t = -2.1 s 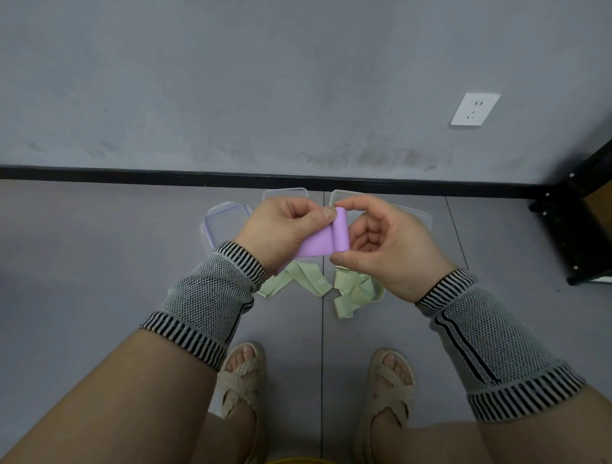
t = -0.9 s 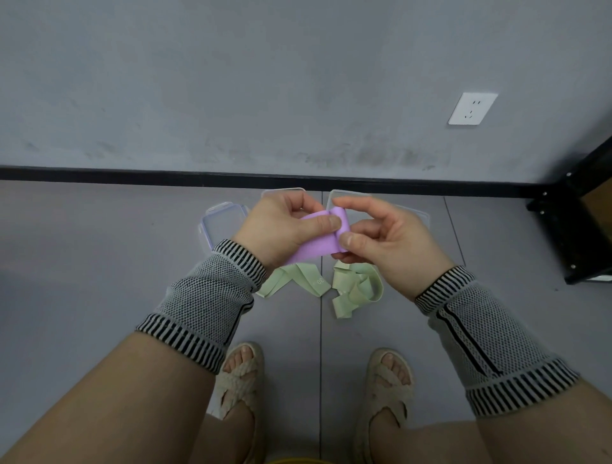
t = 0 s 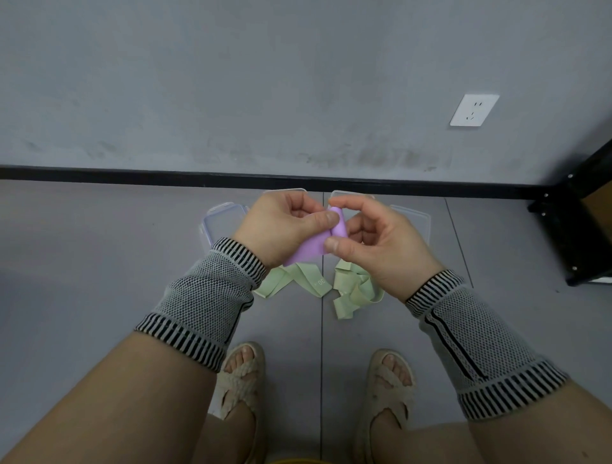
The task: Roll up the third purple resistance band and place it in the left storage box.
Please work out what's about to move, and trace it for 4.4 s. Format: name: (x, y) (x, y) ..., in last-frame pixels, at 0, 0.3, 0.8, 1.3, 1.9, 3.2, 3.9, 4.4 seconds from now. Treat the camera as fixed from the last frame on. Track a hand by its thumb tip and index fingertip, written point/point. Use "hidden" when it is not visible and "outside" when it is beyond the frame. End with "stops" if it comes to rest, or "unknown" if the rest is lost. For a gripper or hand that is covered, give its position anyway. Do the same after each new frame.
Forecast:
purple resistance band: (320, 239) (324, 240) (331, 225) (331, 226) (327, 229) (340, 217) (332, 225) (333, 222)
left hand: (337, 215)/(328, 219) (338, 220)/(330, 220) (321, 225)/(319, 210) (325, 219)/(324, 207) (342, 216)/(331, 208) (329, 216)/(328, 193) (335, 212)/(335, 213) (337, 211)/(334, 205)
right hand: (325, 241)/(327, 203) (342, 234)/(333, 203) (352, 225)/(348, 198) (340, 226)/(348, 202) (326, 232)/(341, 205) (348, 221)/(357, 198) (324, 233)/(347, 205) (341, 225)/(334, 199)

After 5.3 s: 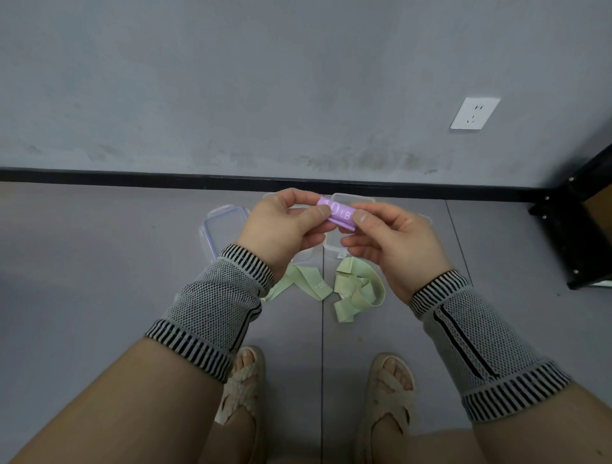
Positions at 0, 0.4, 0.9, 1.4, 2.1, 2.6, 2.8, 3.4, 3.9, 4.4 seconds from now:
purple resistance band: (338, 213) (343, 213) (340, 221) (341, 222) (308, 201) (285, 226) (280, 227) (278, 220) stops
left hand: (328, 207)/(327, 202) (331, 214)/(322, 206) (327, 217)/(334, 208) (331, 230)/(335, 217) (301, 204)/(302, 189) (278, 227)/(278, 218) (275, 231)/(271, 217) (271, 226)/(264, 208) stops
right hand: (354, 214)/(347, 207) (342, 230)/(358, 193) (345, 230)/(350, 209) (350, 233)/(351, 210) (319, 207)/(317, 191) (290, 227)/(290, 219) (285, 227)/(285, 220) (282, 218)/(282, 216) stops

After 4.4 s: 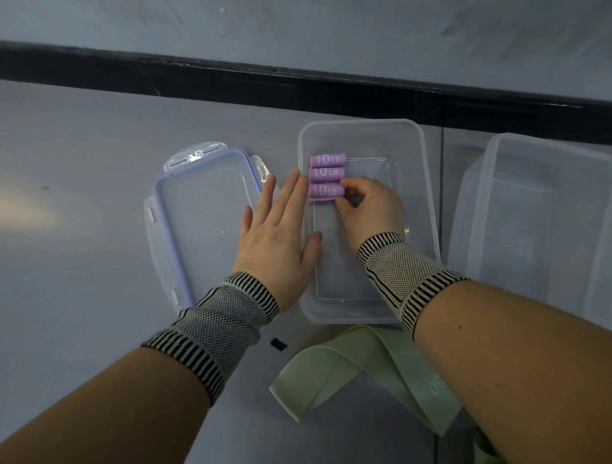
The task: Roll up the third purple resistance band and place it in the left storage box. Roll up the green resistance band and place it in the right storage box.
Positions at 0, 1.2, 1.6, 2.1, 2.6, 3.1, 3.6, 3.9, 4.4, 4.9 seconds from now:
light green resistance band: (363, 350) (363, 350) (363, 350) (363, 350) (363, 350) (363, 350) (355, 344) (349, 339) (348, 354) (356, 378)
left hand: (319, 230)/(301, 170) (349, 247)/(321, 186) (390, 409)/(371, 325) (298, 422)/(294, 366) (286, 393)/(283, 367) (291, 399)/(281, 377) (290, 372)/(276, 345) (215, 416)/(227, 412) (268, 412)/(274, 388) (302, 408)/(278, 399)
right hand: (333, 193)/(336, 181) (358, 218)/(360, 194) (502, 350)/(493, 328) (429, 457)/(428, 400) (375, 410)/(394, 342) (373, 415)/(390, 351) (393, 420)/(406, 357) (405, 433)/(416, 373) (406, 418)/(410, 388) (389, 447)/(400, 414)

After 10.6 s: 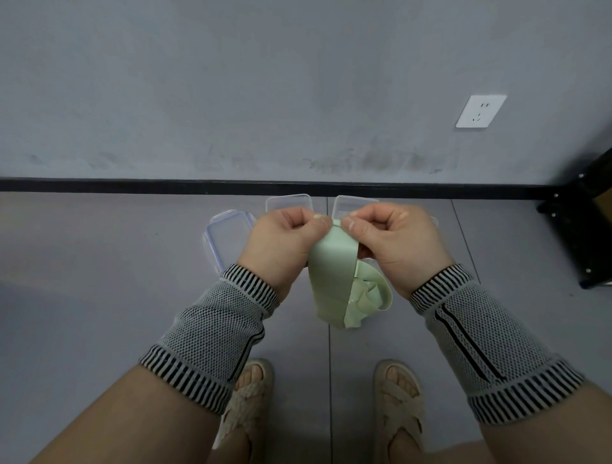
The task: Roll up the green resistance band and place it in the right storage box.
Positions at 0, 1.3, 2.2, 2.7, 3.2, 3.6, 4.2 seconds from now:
light green resistance band: (333, 268) (326, 272) (326, 268) (320, 259) (339, 262) (330, 258) (348, 255)
left hand: (327, 220)/(331, 231) (332, 228)/(329, 221) (330, 230)/(333, 220) (321, 222)/(323, 211) (330, 226)/(325, 220) (322, 220)/(324, 214) (328, 220)/(327, 214)
right hand: (342, 220)/(340, 225) (336, 227)/(337, 222) (337, 227)/(341, 218) (339, 228)/(338, 204) (346, 222)/(345, 214) (342, 228)/(343, 213) (358, 209)/(353, 214)

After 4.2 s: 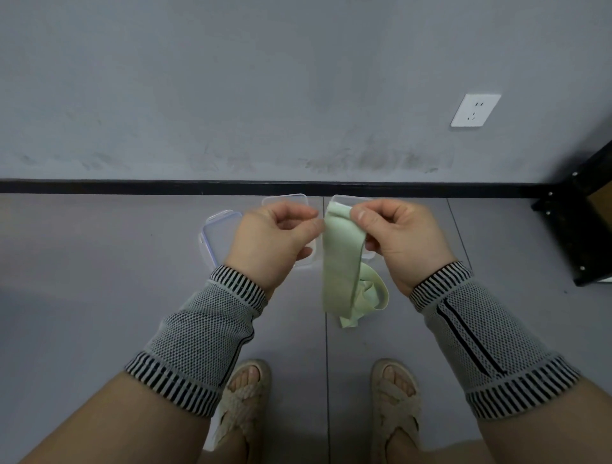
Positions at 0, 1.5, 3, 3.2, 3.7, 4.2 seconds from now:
light green resistance band: (342, 256) (332, 259) (331, 255) (333, 245) (337, 256) (328, 268)
left hand: (323, 221)/(321, 215) (333, 231)/(327, 229) (324, 226)/(324, 214) (329, 219)/(326, 215) (326, 227)/(325, 211) (318, 222)/(320, 210)
right hand: (352, 209)/(347, 215) (351, 202)/(349, 212) (342, 219)/(341, 214) (342, 220)/(342, 210) (341, 222)/(340, 213) (337, 227)/(336, 205)

